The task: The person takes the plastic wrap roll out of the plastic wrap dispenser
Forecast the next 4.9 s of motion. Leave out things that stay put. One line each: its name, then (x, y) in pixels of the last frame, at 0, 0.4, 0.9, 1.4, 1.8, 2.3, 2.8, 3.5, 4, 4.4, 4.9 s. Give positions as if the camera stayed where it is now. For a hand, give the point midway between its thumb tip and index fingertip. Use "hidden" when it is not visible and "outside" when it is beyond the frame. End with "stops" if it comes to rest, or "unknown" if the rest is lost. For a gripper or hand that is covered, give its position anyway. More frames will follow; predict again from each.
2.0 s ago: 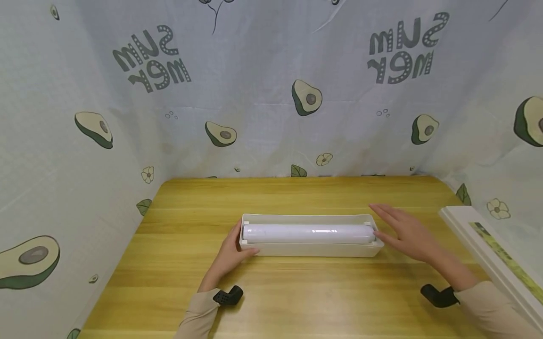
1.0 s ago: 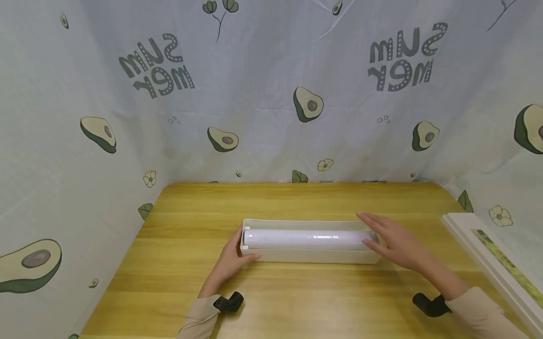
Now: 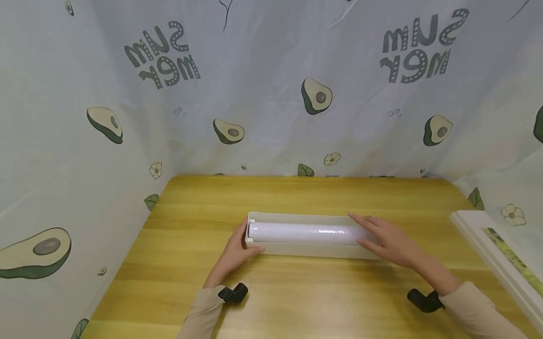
white plastic wrap roll: (315, 234) (315, 234) (315, 234) (315, 234) (315, 234) (313, 232) (313, 232) (315, 223) (319, 223) (323, 222) (329, 221)
right hand: (365, 229) (360, 229) (350, 229) (347, 232) (346, 232) (344, 232) (345, 231) (350, 227) (354, 228) (358, 228) (365, 228)

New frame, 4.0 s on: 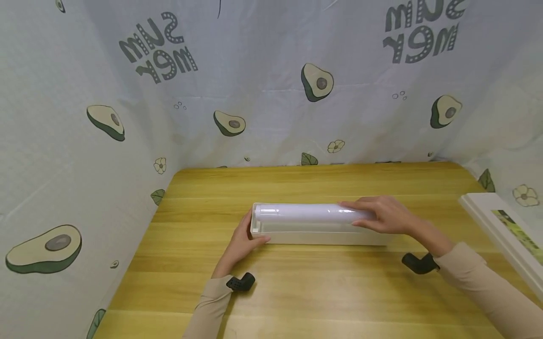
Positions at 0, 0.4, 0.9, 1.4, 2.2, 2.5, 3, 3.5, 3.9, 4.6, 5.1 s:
white plastic wrap roll: (323, 213) (327, 212) (333, 211) (341, 213) (349, 211) (354, 211) (362, 210) (370, 212) (377, 213) (386, 213) (392, 212)
right hand: (358, 217) (362, 216) (369, 216) (378, 218) (389, 218) (392, 220) (403, 221) (411, 224) (420, 227) (431, 228) (435, 227)

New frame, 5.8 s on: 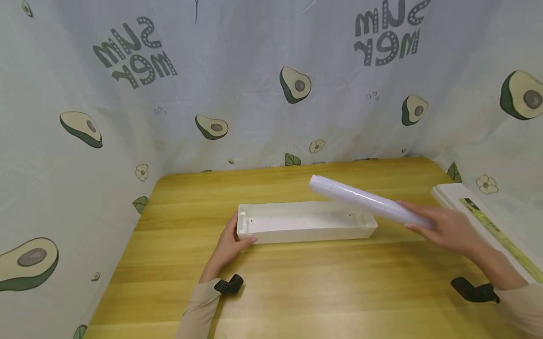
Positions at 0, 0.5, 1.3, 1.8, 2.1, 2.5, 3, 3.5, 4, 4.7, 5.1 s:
white plastic wrap roll: (375, 203) (380, 204) (394, 204) (402, 206) (406, 205) (412, 205) (417, 206) (424, 209) (430, 209) (442, 212) (447, 214)
right hand: (414, 217) (418, 217) (433, 221) (440, 222) (449, 221) (455, 222) (461, 223) (467, 225) (474, 228) (488, 231) (495, 232)

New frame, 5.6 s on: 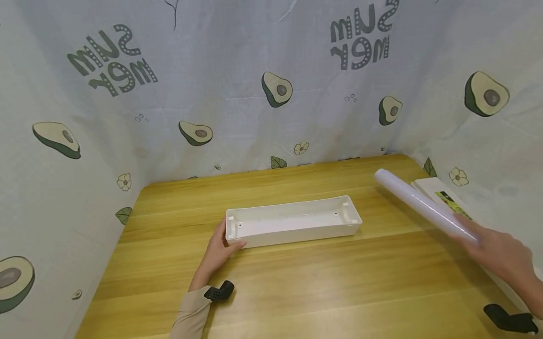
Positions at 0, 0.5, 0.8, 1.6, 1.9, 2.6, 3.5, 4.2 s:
right hand: (470, 224) (472, 223) (472, 224) (475, 225) (479, 225) (485, 237) (475, 247) (473, 233)

